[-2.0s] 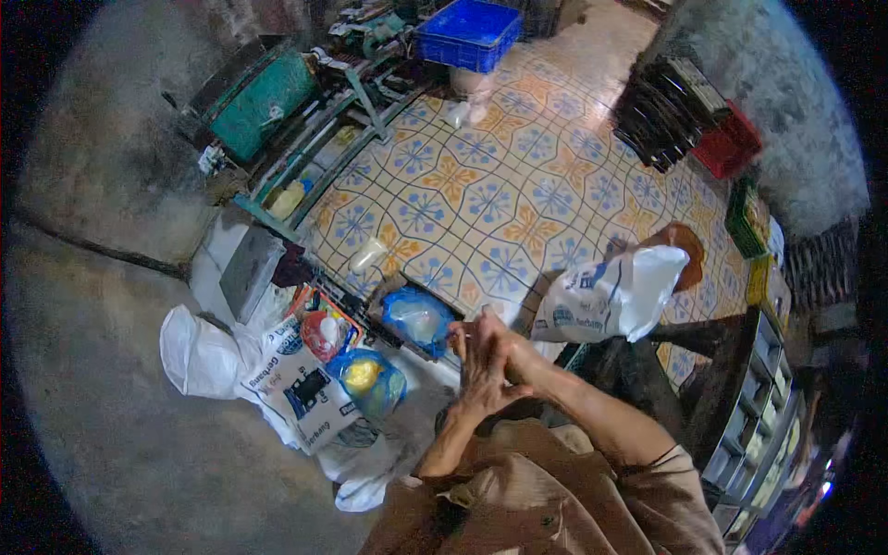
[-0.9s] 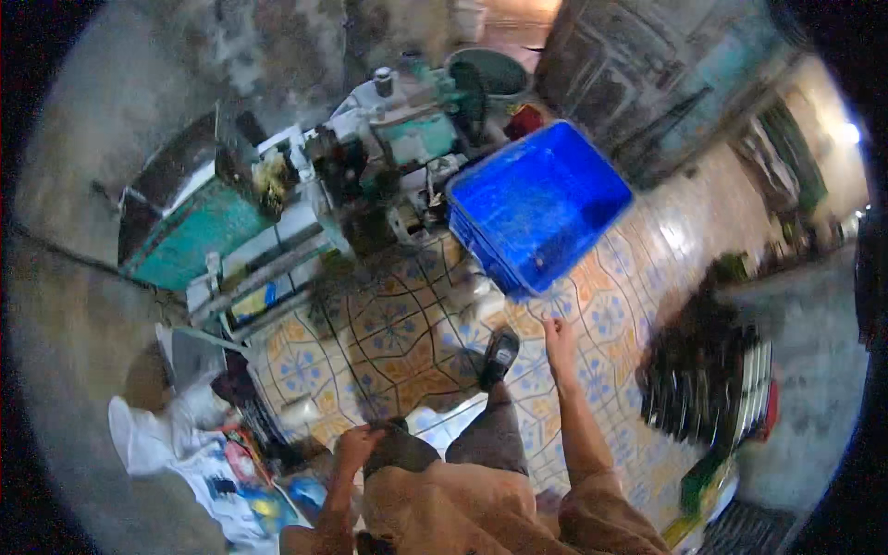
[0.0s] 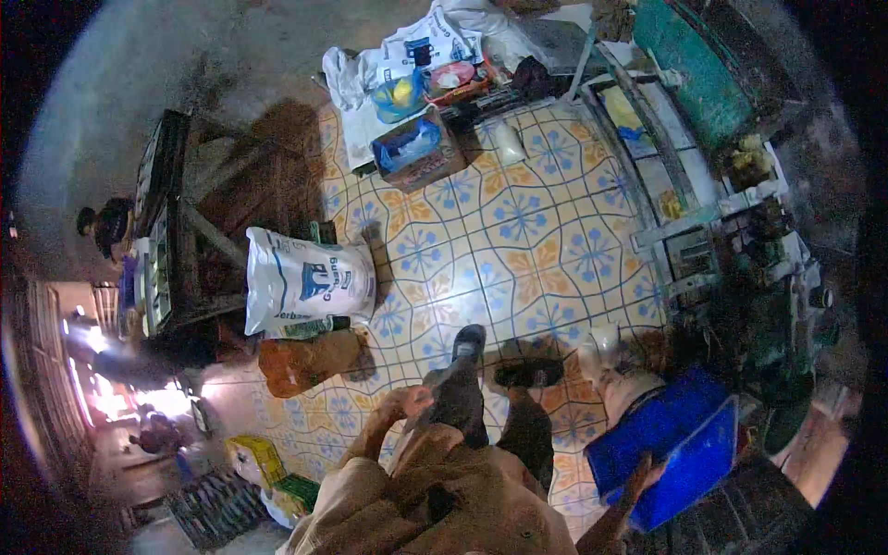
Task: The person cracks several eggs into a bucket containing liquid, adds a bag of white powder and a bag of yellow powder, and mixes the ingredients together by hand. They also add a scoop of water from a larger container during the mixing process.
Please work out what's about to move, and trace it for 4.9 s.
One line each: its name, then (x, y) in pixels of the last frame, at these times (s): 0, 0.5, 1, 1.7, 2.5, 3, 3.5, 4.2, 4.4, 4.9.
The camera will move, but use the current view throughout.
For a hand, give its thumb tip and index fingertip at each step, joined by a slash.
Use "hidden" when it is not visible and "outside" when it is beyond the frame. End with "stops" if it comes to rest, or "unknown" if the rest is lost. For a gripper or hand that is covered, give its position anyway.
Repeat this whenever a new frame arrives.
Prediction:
blue plastic crate: (666, 451) (651, 504) (454, 371) (347, 324) (379, 323) stops
left hand: (433, 397)/(426, 384) (394, 406)/(392, 393) (348, 426)/(349, 405) (353, 389)/(334, 366) (398, 421)/(392, 402) (513, 533)/(509, 526) (650, 510)/(645, 503) (687, 420)/(683, 406) (678, 415)/(676, 407) (682, 419)/(682, 411)
right hand: (648, 450)/(665, 446) outside/(655, 541) (448, 433)/(461, 413) (342, 345)/(357, 333) (517, 453)/(520, 453) (597, 533)/(596, 533) (670, 501)/(670, 500) (695, 419)/(705, 406) (699, 414)/(705, 402) (683, 416)/(683, 412)

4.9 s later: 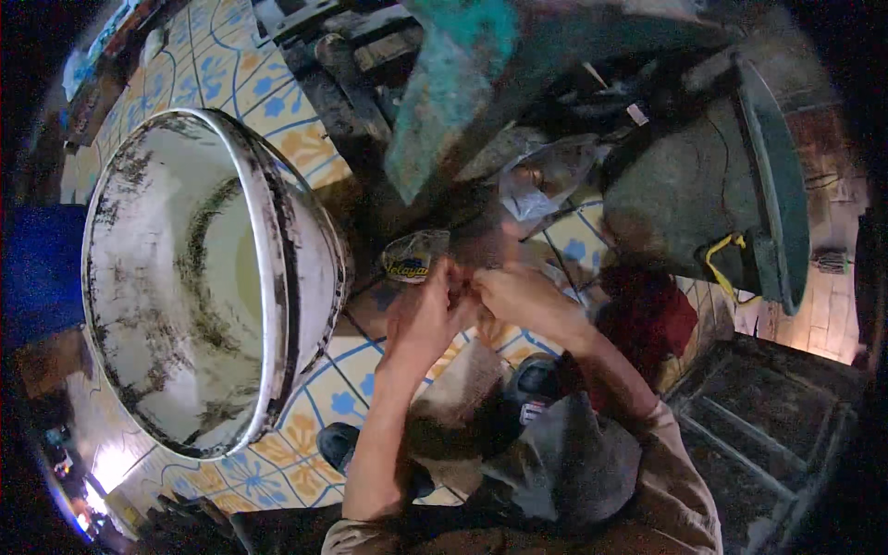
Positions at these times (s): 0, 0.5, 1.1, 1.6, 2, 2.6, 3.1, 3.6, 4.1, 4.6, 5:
clear plastic bag of eggs: (483, 261) (486, 267) (488, 279) (492, 286) (490, 280) (477, 273) (492, 267) (499, 283) stops
brown egg: hidden hidden hidden (511, 335) (485, 353) (474, 367) stops
brown egg: hidden hidden hidden (521, 365) (500, 364) (493, 370) (493, 370) (493, 370) (493, 370) (493, 370) hidden
brown egg: hidden hidden hidden hidden hidden hidden (479, 293) (492, 289) (598, 264) (160, 252) (155, 252)
brown egg: hidden hidden hidden hidden hidden hidden (506, 276) (605, 244) (470, 254) (120, 297) (100, 246)
left hand: (466, 291)/(457, 268) (513, 297)/(508, 288) (469, 307)/(462, 293) (473, 296)/(472, 274) (466, 287)/(463, 282) (463, 297)/(456, 279) (490, 313)/(481, 277) (506, 322)/(506, 266) (463, 326)/(474, 232) (183, 284)/(162, 229) (171, 284)/(157, 228)
right hand: (483, 285)/(483, 277) (487, 287)/(486, 278) (485, 266)/(481, 252) (506, 351)/(494, 333) (474, 370)/(471, 348) (479, 319)/(482, 295) (496, 292)/(500, 262) (584, 254)/(593, 218) (590, 259)/(584, 196) (148, 332)/(91, 261) (123, 301)/(91, 231)

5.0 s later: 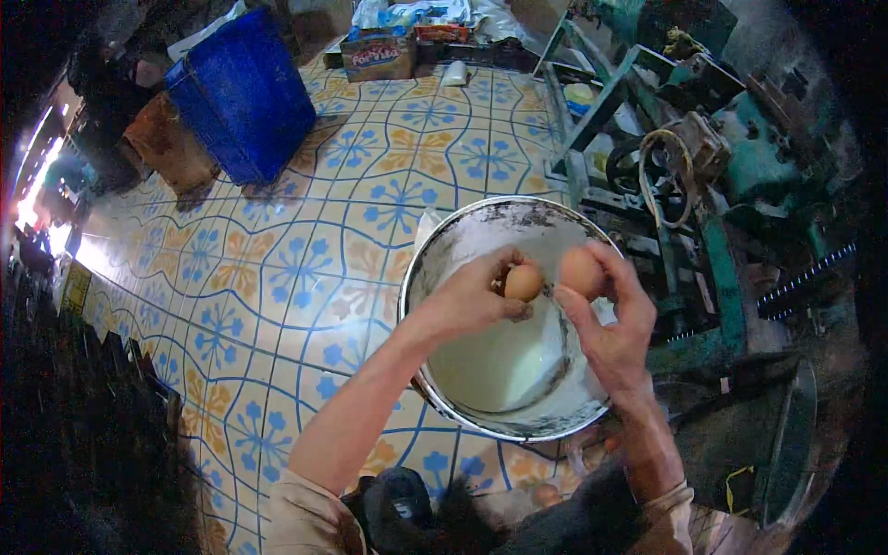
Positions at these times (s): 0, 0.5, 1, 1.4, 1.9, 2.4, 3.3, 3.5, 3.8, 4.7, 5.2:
brown egg: (523, 283) (513, 284) (516, 301) (503, 287) (515, 288) (518, 289) (517, 280) (517, 282) (512, 281) (529, 303) (623, 382)
brown egg: (581, 272) (585, 266) (553, 260) (540, 281) (545, 283) (548, 283) (550, 274) (550, 276) (546, 278) (582, 297) (680, 409)
left hand: (531, 314)/(527, 270) (534, 309)/(534, 268) (543, 269)/(540, 287) (536, 303)/(525, 282) (541, 298)/(532, 277) (539, 303)/(539, 272) (540, 291)/(546, 264) (532, 293)/(539, 264) (531, 289)/(539, 263) (568, 328)/(560, 285) (640, 411)/(635, 366)
right hand: (550, 304)/(576, 254) (581, 271)/(587, 240) (568, 274)/(560, 240) (547, 297)/(545, 267) (546, 298)/(548, 268) (547, 297)/(550, 265) (553, 285)/(552, 264) (553, 285)/(554, 265) (561, 283)/(562, 269) (591, 303)/(576, 282) (685, 407)/(681, 399)

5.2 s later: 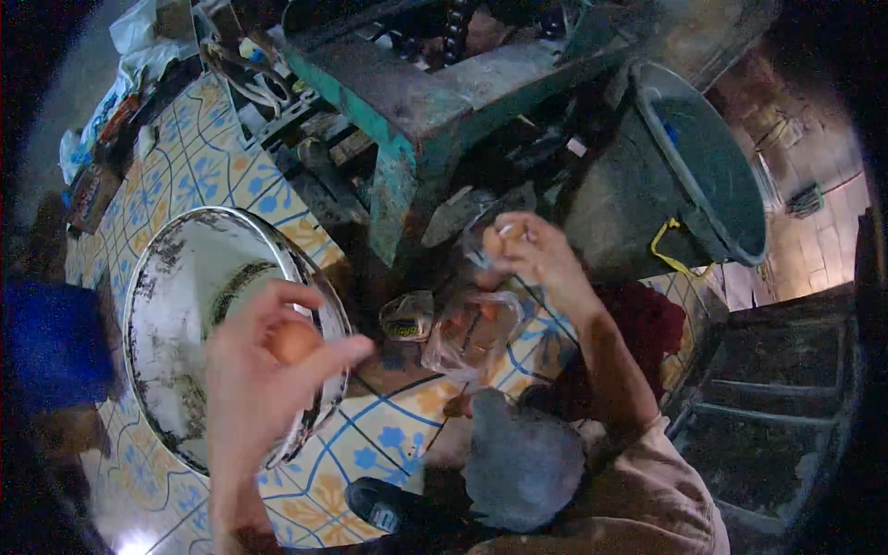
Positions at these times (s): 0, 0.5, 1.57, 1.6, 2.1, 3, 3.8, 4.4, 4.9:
brown egg: hidden (485, 402) hidden hidden (144, 401) (138, 330) (169, 327) (169, 326) (162, 331)
brown egg: (294, 341) (205, 372) (209, 364) (205, 363) (199, 326) (190, 342) (186, 336) stops
left hand: (356, 347)/(310, 300) (225, 377)/(207, 346) (227, 386)/(211, 350) (226, 384)/(210, 346) (220, 350)/(198, 310) (198, 350)/(200, 309) (195, 331)/(194, 310) (190, 331)/(194, 304) (185, 325)/(186, 305)
right hand: (503, 235)/(494, 227) (491, 295)/(493, 291) (521, 389)/(519, 371) (520, 383)/(517, 365) (207, 388)/(162, 319) (166, 283)/(172, 269) (198, 316)/(196, 280) (204, 315)/(198, 285) (196, 315)/(188, 286)

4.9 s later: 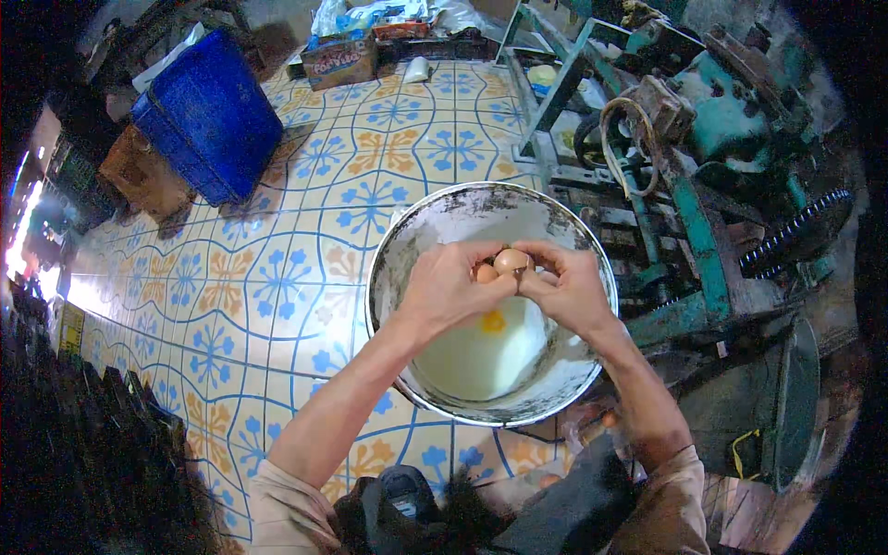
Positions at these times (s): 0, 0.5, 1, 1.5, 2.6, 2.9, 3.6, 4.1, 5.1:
brown egg: (512, 264) (510, 267) (520, 262) (517, 257) (686, 375) hidden hidden hidden hidden
brown egg: (486, 273) (480, 272) (481, 270) (480, 268) (514, 307) (442, 288) (432, 242) (427, 257) (422, 265)
left hand: (513, 273)/(507, 257) (501, 283)/(503, 254) (499, 277)/(516, 241) (491, 270)/(516, 235) (539, 330)/(523, 317) (482, 305)/(466, 297) (471, 236)/(462, 225) (463, 244)/(450, 226) (457, 249)/(453, 230)
right hand: (517, 272)/(515, 245) (521, 279)/(514, 248) (534, 271)/(526, 234) (541, 268)/(529, 226) (678, 377)/(683, 365) (678, 377)/(686, 379) (496, 316)/(496, 317) (466, 350)/(466, 348) (486, 341)/(486, 337)

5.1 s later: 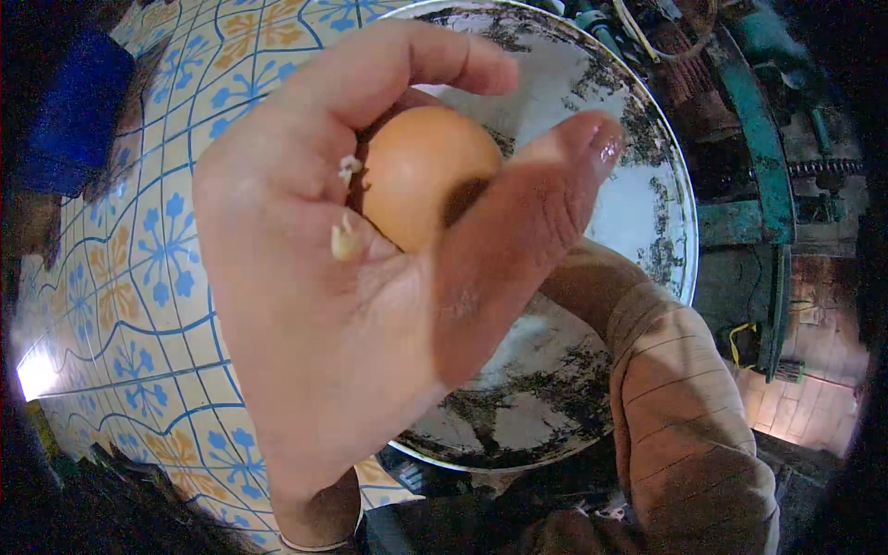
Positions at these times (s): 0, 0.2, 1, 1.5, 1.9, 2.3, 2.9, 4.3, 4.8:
brown egg: hidden hidden hidden hidden (564, 391) (675, 341) (606, 202) (562, 173) (554, 192)
brown egg: (427, 176) (441, 156) (403, 161) (444, 113) (450, 137) (467, 148) (537, 202) (508, 193) (522, 210)
left hand: (558, 128)/(510, 71) (536, 109)/(486, 71) (538, 110)/(485, 73) (512, 144)/(454, 41) (521, 177)/(466, 104) (499, 208)/(484, 123) (590, 245)/(580, 147) (576, 207)/(517, 158) (574, 227)/(536, 194)
right hand: (438, 226)/(436, 222) (442, 215)/(442, 212) (510, 194)/(506, 190) (627, 363)/(626, 361) (547, 382)/(543, 372) (662, 343)/(662, 323) (611, 269)/(673, 166) (591, 210)/(581, 142) (573, 214)/(570, 163)

